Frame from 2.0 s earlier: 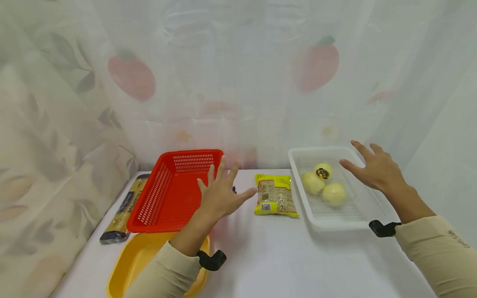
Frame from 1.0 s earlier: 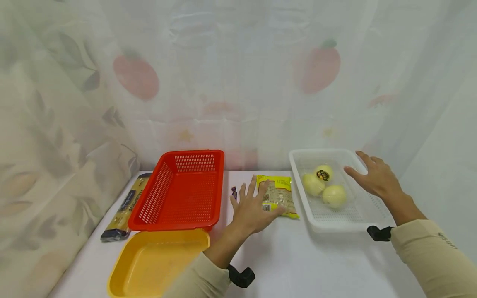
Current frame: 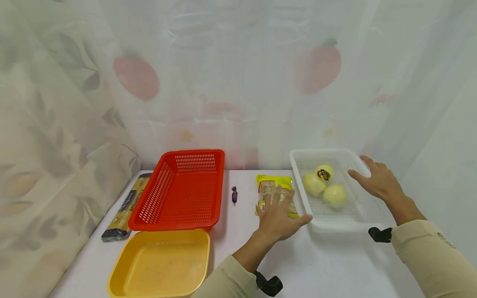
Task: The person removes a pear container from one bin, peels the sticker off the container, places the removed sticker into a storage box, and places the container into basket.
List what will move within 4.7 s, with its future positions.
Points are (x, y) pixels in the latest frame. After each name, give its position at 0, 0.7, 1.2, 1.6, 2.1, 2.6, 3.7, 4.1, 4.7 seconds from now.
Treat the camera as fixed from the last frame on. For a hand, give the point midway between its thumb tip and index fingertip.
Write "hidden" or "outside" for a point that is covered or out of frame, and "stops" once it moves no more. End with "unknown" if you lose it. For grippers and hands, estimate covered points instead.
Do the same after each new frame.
left hand: (298, 202) (308, 206) (314, 204) unknown
right hand: (353, 164) (352, 166) (350, 164) (350, 164) (349, 165) (347, 174) (341, 185) (343, 183) (340, 179)

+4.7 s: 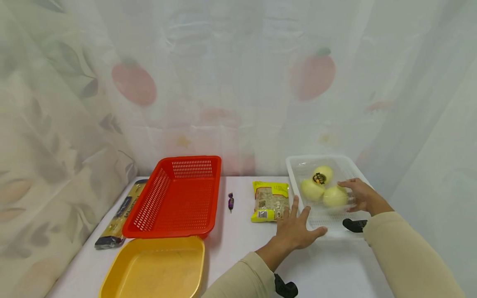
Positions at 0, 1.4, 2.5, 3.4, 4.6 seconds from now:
clear plastic container of pears: (324, 185) (335, 179) (327, 179) (308, 187) (277, 217)
round black and gold sticker: (319, 178) (333, 168) (325, 167) (304, 171) (274, 201)
right hand: (336, 185) (357, 179) (347, 177) (330, 188) (303, 224)

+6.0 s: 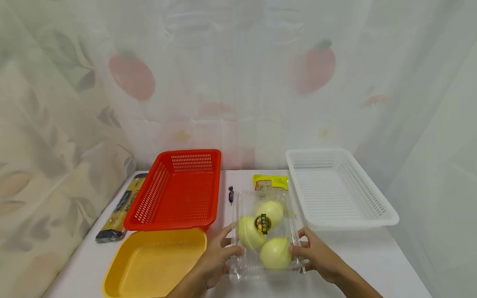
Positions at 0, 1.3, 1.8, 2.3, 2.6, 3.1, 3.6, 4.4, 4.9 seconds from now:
clear plastic container of pears: (266, 234) (262, 245) stops
round black and gold sticker: (262, 223) (258, 234) stops
left hand: (235, 237) (232, 247) stops
right hand: (288, 243) (281, 251) (286, 249) (291, 232) (288, 227) (275, 222) (256, 214) (250, 225) (249, 228)

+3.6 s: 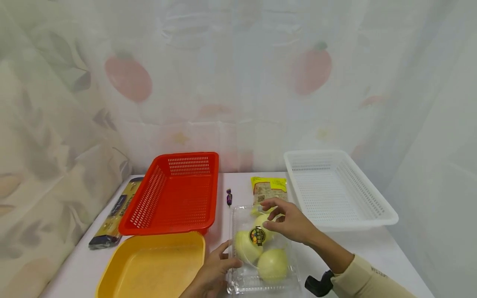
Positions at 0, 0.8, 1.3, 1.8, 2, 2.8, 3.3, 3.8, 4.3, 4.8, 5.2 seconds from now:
right hand: (256, 216) (249, 227) (249, 230) (248, 228) (248, 229) (247, 231) (249, 230) (251, 228) (256, 230) (263, 231) (263, 233)

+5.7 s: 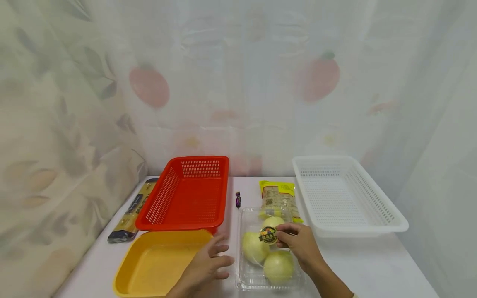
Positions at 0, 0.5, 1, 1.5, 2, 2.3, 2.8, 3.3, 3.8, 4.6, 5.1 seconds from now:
round black and gold sticker: (268, 235) (269, 235) (269, 235) (269, 235) (269, 235) (269, 235) (269, 235) (269, 235) (269, 235) (268, 230) (259, 224)
left hand: (224, 248) (206, 241) (192, 241) (174, 244) (154, 247) (143, 248) (124, 252) (112, 258) (120, 264) (128, 272) (128, 273)

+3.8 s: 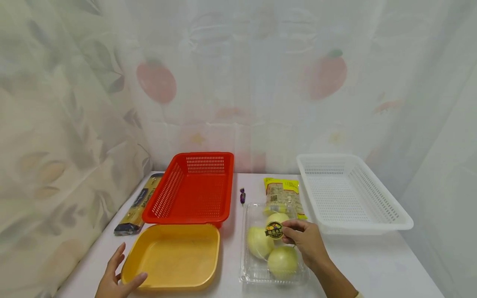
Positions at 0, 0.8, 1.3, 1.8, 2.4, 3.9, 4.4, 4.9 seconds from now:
round black and gold sticker: (274, 230) (273, 226) (265, 219) (245, 217) (219, 215) (174, 236) (173, 246) (175, 253)
left hand: (127, 256) (135, 264) stops
right hand: (276, 229) (276, 226) (266, 219) (247, 217) (221, 214) (173, 233) (173, 244) (173, 252)

